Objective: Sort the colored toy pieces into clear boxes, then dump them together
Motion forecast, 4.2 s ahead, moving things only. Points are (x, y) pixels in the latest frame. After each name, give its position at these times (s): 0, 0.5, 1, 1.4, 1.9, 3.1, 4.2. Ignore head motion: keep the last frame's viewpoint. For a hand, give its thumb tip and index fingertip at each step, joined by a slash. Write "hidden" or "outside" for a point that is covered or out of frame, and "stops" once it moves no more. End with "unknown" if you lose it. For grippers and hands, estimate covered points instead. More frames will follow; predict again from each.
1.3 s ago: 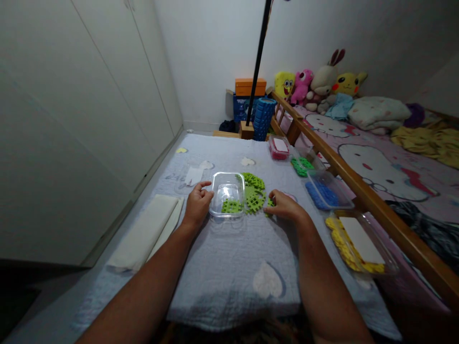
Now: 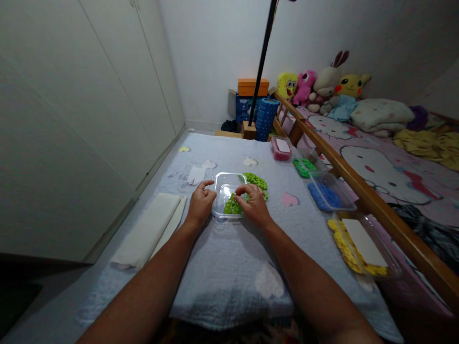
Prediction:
lime green gear piece: (252, 179) (250, 177) (248, 182) (254, 183) (242, 186) (232, 196) hidden
lime green gear piece: hidden hidden hidden hidden hidden (264, 188) (236, 192)
right hand: (236, 197)/(235, 196) (247, 179)/(245, 173) (244, 186)/(243, 179) (248, 186)/(247, 175) (232, 190)/(237, 182) (263, 185)/(265, 180) (234, 201)/(236, 192)

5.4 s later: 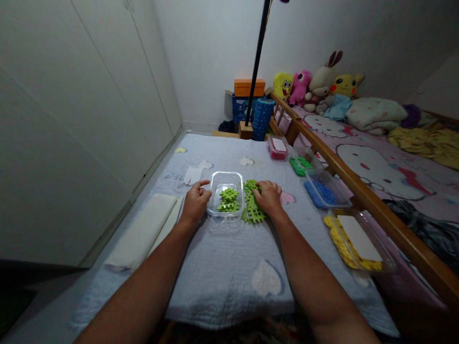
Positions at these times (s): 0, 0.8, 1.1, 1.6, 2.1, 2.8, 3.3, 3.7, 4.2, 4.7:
lime green gear piece: (254, 187) (253, 187) (249, 181) (227, 196) (227, 197) hidden hidden hidden hidden hidden
lime green toothed ring: hidden hidden hidden hidden hidden (250, 187) (249, 188) (248, 176) (232, 191) (226, 192)
right hand: (254, 189)/(254, 186) (260, 183)/(256, 188) (255, 180)/(249, 180) (231, 200)/(225, 197) (242, 192)/(236, 189) (255, 191)/(252, 188) (252, 192)/(249, 189) (251, 184)/(249, 182) (236, 195)/(234, 193) (252, 187)/(251, 182)

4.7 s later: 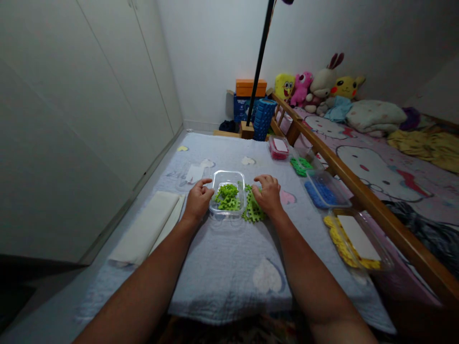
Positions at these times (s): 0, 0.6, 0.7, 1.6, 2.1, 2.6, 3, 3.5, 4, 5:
lime green gear piece: hidden hidden hidden (252, 195) (252, 196) (254, 194) (254, 195) (254, 186) (234, 195) (231, 197)
right hand: (254, 187)/(252, 181) (252, 194)/(249, 190) (252, 193)/(249, 189) (251, 195)/(248, 191) (248, 203)/(249, 188) (250, 191)/(248, 185) (250, 203)/(251, 188) (249, 190)/(251, 178) (228, 205)/(229, 195) (250, 193)/(250, 186)

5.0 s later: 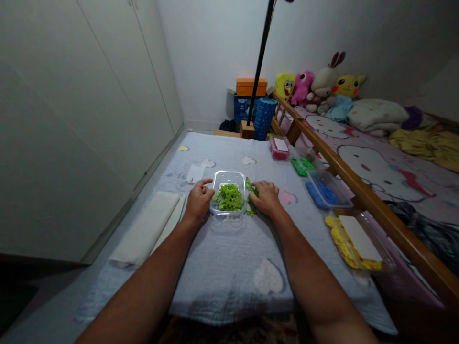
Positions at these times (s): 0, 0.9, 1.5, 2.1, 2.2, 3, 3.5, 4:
lime green toothed disc: (254, 193) (258, 192) (232, 195) (227, 201) (227, 201) (227, 201) hidden hidden
lime green gear piece: hidden hidden hidden hidden (253, 196) (255, 193) (236, 185) (232, 193)
right hand: (251, 193)/(250, 186) (261, 182)/(262, 184) (240, 189)/(240, 190) (248, 187)/(243, 188) (252, 188)/(247, 187) (255, 185)/(257, 186) (246, 186)/(246, 188) (241, 191)/(237, 190)

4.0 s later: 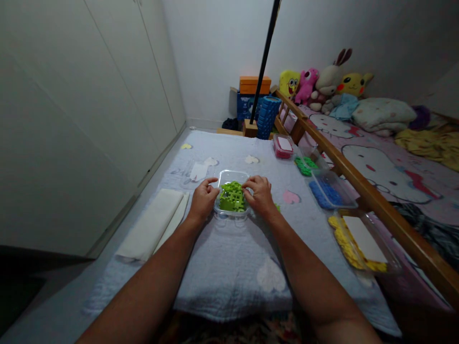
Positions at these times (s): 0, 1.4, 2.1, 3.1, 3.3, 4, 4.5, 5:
lime green gear piece: hidden (250, 184) (239, 184) (237, 189) (237, 189) hidden hidden hidden
lime green gear piece: hidden hidden hidden (260, 199) (260, 199) (260, 196) (262, 193) (242, 194)
right hand: (245, 190)/(241, 189) (251, 188)/(251, 189) (244, 187)/(244, 189) (256, 184)/(251, 184) (268, 186)/(263, 182) (259, 196)/(259, 190) (262, 186)/(265, 187) (245, 189)/(247, 187)

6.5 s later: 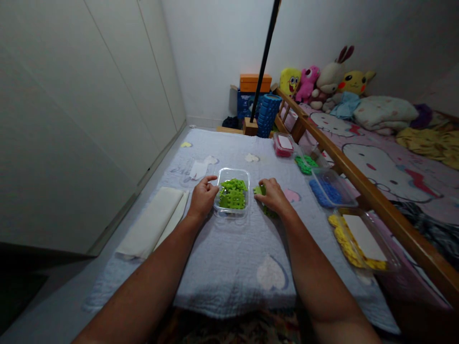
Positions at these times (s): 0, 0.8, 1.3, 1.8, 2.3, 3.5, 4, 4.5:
lime green toothed disc: (261, 193) (242, 188) (229, 194) (227, 193) (230, 194) (230, 194) hidden hidden
lime green toothed ring: (270, 210) (270, 210) (270, 210) (270, 210) (270, 210) (263, 195) (236, 189) (233, 189)
right hand: (256, 196)/(257, 185) (244, 195)/(239, 181) (232, 203)/(223, 194) (228, 201)/(222, 197) (261, 192)/(260, 186) (268, 194)/(266, 194) (241, 185)/(237, 185) (237, 176)/(234, 175)

